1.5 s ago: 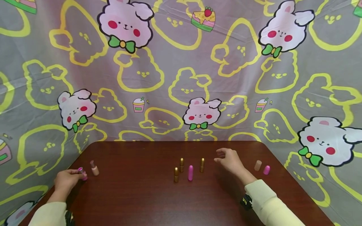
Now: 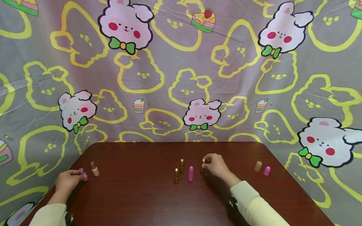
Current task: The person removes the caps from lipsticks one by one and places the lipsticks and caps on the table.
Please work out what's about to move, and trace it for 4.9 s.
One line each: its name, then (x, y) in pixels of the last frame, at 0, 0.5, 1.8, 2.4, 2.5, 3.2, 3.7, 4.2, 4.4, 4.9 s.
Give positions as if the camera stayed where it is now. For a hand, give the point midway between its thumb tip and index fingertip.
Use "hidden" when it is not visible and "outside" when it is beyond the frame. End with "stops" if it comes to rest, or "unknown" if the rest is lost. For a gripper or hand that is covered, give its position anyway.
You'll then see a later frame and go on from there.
gold lipstick body: (203, 169) (204, 164) (200, 148) (197, 140) (196, 140) (192, 136) (189, 137) (187, 137) stops
gold lipstick cap: (204, 161) (205, 158) (208, 144) (206, 138) (205, 137) (202, 136) (198, 137) (197, 137) stops
left hand: (81, 176) (80, 176) (109, 144) (143, 140) (148, 141) (168, 137) (179, 136) (184, 139) stops
right hand: (202, 164) (203, 160) (207, 146) (205, 140) (204, 139) (201, 137) (198, 137) (196, 138) stops

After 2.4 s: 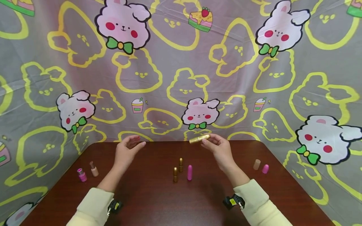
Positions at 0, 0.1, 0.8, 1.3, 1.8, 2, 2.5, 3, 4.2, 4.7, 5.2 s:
gold lipstick body: (196, 139) (195, 139) (191, 135) (187, 136) (185, 136) (184, 137) (183, 138) (182, 139) (161, 136) (147, 136) (141, 138)
gold lipstick cap: (205, 137) (204, 136) (200, 135) (197, 136) (195, 136) (195, 136) (193, 137) (193, 138) (212, 134) (220, 135) (226, 136)
left hand: (142, 140) (146, 140) (167, 136) (177, 135) (182, 138) (183, 137) (183, 139) (182, 140) (157, 137) (144, 137) (138, 139)
right hand: (204, 139) (203, 138) (200, 136) (196, 136) (194, 136) (193, 137) (192, 138) (191, 139) (212, 136) (219, 136) (226, 137)

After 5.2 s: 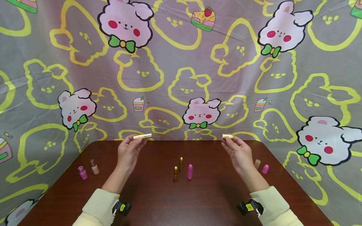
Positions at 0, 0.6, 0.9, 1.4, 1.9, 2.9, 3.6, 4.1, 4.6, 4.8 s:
gold lipstick body: (142, 136) (132, 139) (126, 141) (118, 142) (109, 143) (75, 157) (71, 171) (72, 175) (72, 177) (73, 178)
gold lipstick cap: (227, 136) (241, 137) (248, 138) (259, 144) (262, 149) (264, 161) (264, 167) (262, 170) stops
left hand: (139, 138) (131, 137) (126, 139) (117, 142) (109, 142) (74, 154) (70, 170) (70, 174) (71, 178) (72, 179)
right hand: (227, 137) (240, 138) (247, 140) (258, 144) (263, 150) (266, 164) (266, 171) (263, 174) stops

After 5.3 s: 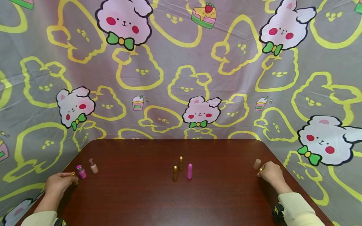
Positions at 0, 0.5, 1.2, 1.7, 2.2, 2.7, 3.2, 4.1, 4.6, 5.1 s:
pink lipstick body: (189, 174) (189, 174) (189, 174) (189, 174) (189, 174) (189, 174) (190, 174) (193, 173) (197, 168) (198, 160)
pink lipstick cap: (190, 167) (190, 167) (190, 167) (190, 167) (190, 167) (190, 167) (190, 167) (194, 165) (200, 160) (203, 154)
left hand: (73, 180) (73, 180) (73, 180) (73, 180) (73, 181) (73, 180) (73, 179) (73, 172) (78, 157) (113, 144)
right hand: (261, 176) (262, 177) (256, 162) (225, 156) (200, 162) (190, 169) (188, 171) (193, 169) (198, 164) (200, 157)

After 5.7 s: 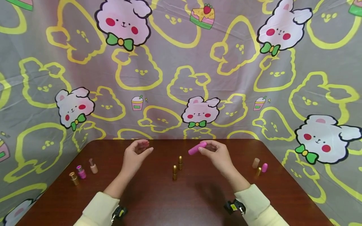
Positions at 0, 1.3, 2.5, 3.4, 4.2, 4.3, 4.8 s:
pink lipstick body: (193, 151) (185, 141) (184, 141) (183, 143) (172, 139) (169, 139) (159, 140)
pink lipstick cap: (202, 145) (196, 140) (196, 141) (195, 142) (207, 140) (209, 140) (215, 141)
left hand: (150, 145) (183, 143) (185, 141) (184, 143) (170, 141) (167, 141) (157, 141)
right hand: (200, 147) (194, 140) (193, 140) (192, 142) (204, 139) (206, 140) (214, 140)

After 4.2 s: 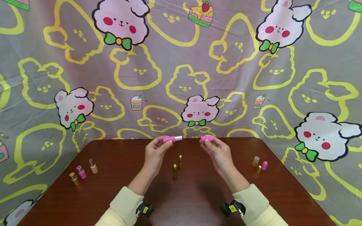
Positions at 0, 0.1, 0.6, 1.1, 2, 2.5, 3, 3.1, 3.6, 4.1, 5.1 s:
pink lipstick body: (171, 139) (169, 138) (159, 140) (152, 141) (139, 142) (135, 144) (131, 146) (131, 146) (127, 149) (120, 151) (108, 157)
pink lipstick cap: (207, 139) (208, 139) (215, 139) (225, 140) (237, 145) (240, 148) (244, 153) (245, 153) (245, 157) (245, 159) (245, 162)
left hand: (170, 140) (167, 140) (157, 141) (149, 142) (140, 141) (135, 143) (132, 147) (132, 148) (128, 149) (120, 151) (108, 159)
right hand: (204, 138) (206, 139) (213, 139) (223, 139) (235, 145) (237, 150) (242, 157) (243, 158) (246, 162) (247, 164) (248, 166)

